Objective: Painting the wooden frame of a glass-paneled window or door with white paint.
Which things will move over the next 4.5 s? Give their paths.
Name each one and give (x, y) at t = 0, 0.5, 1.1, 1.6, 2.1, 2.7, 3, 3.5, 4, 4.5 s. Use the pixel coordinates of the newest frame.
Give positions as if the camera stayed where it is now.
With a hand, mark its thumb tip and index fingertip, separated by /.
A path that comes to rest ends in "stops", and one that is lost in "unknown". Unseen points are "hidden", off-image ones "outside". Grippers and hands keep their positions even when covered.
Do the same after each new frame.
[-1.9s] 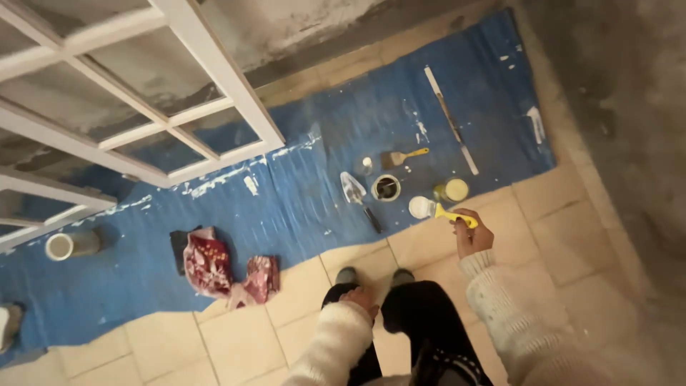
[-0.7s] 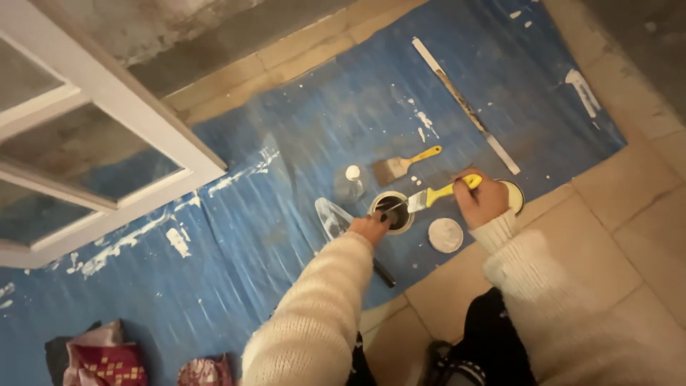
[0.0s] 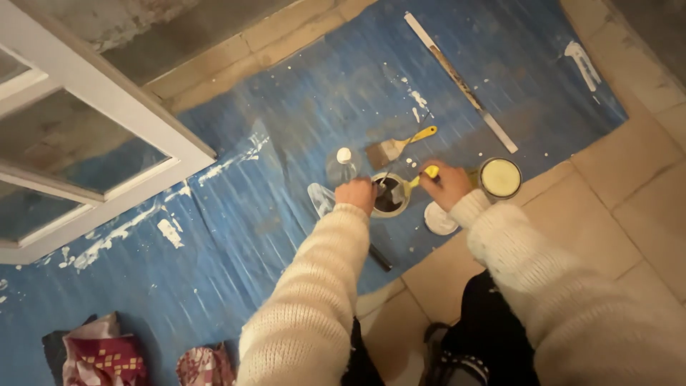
yellow-handled paintbrush with white paint on its bristles: (415, 182) (385, 190) (392, 183) stops
right hand: (421, 176)/(423, 169) (386, 192)/(391, 189) (392, 184)/(398, 181) (392, 192)/(396, 188) (394, 187)/(399, 182) stops

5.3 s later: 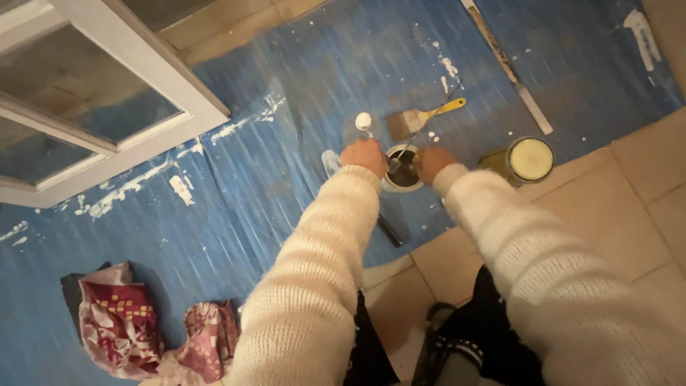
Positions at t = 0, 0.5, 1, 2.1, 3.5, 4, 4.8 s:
right hand: (412, 164)/(419, 161) (410, 164)/(417, 163) (412, 164)/(419, 161) (407, 168)/(414, 166) (408, 165)/(414, 166) (400, 171)/(405, 168) (411, 166)/(415, 165)

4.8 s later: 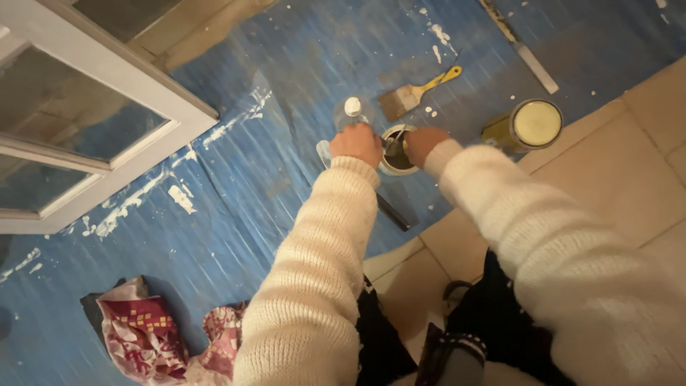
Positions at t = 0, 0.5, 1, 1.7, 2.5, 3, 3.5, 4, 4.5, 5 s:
right hand: (407, 148)/(412, 146) (403, 151)/(409, 150) (406, 145)/(412, 144) (402, 149)/(409, 146) (411, 151)/(414, 148) (406, 142)/(412, 140) (409, 142)/(417, 137) (411, 138)/(418, 133) (410, 140)/(418, 135) (411, 142)/(419, 139)

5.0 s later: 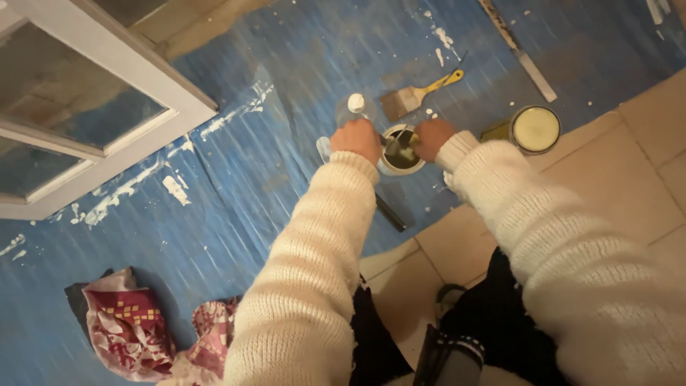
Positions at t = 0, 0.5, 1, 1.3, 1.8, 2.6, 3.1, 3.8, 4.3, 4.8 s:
yellow-handled paintbrush with white paint on its bristles: (412, 144) (408, 140) (430, 148) (429, 147) (436, 148) (432, 151) (435, 142) stops
right hand: (413, 146)/(420, 143) (407, 147)/(415, 145) (433, 147)/(441, 141) (440, 138)/(448, 139) (446, 138)/(451, 139) (436, 150)/(437, 147) (441, 137)/(446, 120) (445, 131)/(447, 127) (437, 130)/(440, 123) (437, 131)/(440, 124)

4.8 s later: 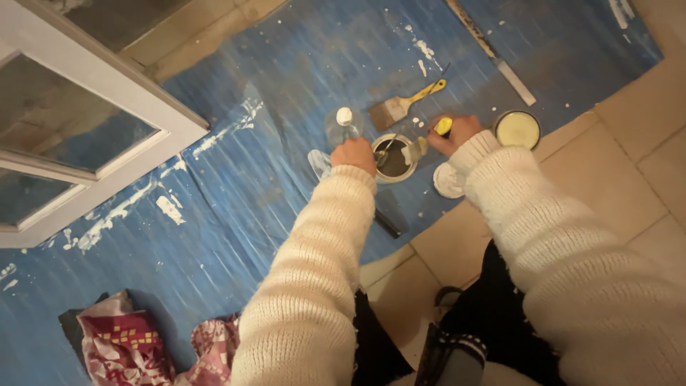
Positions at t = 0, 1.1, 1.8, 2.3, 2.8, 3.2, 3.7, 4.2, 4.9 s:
yellow-handled paintbrush with white paint on its bristles: (428, 140) (442, 125) (428, 142) (443, 135) (423, 140) (422, 138) (446, 121) (422, 135) (442, 122)
right hand: (429, 135)/(431, 128) (439, 124)/(446, 125) (430, 128)/(432, 131) (447, 120)/(449, 122) (427, 125)/(428, 127) (422, 126)/(426, 125) (445, 109)/(448, 109) (425, 119)/(426, 122) (452, 107)/(453, 109)

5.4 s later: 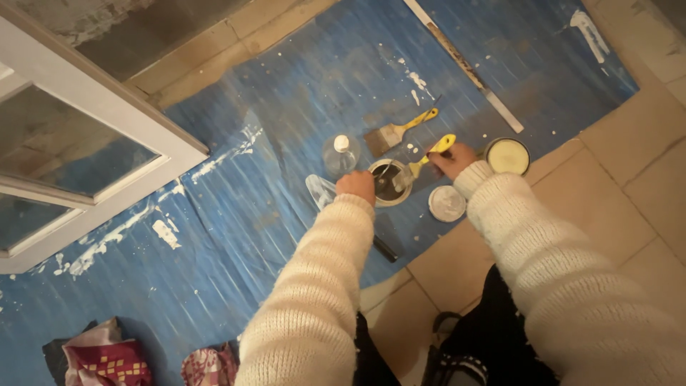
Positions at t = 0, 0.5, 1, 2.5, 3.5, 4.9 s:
yellow-handled paintbrush with white paint on its bristles: (422, 162) (428, 160) (440, 154) (433, 165) (421, 161) (424, 163)
right hand: (431, 154)/(427, 153) (435, 153)/(434, 151) (447, 147)/(446, 145) (439, 163)/(436, 159) (425, 158)/(425, 155) (429, 155)/(427, 153)

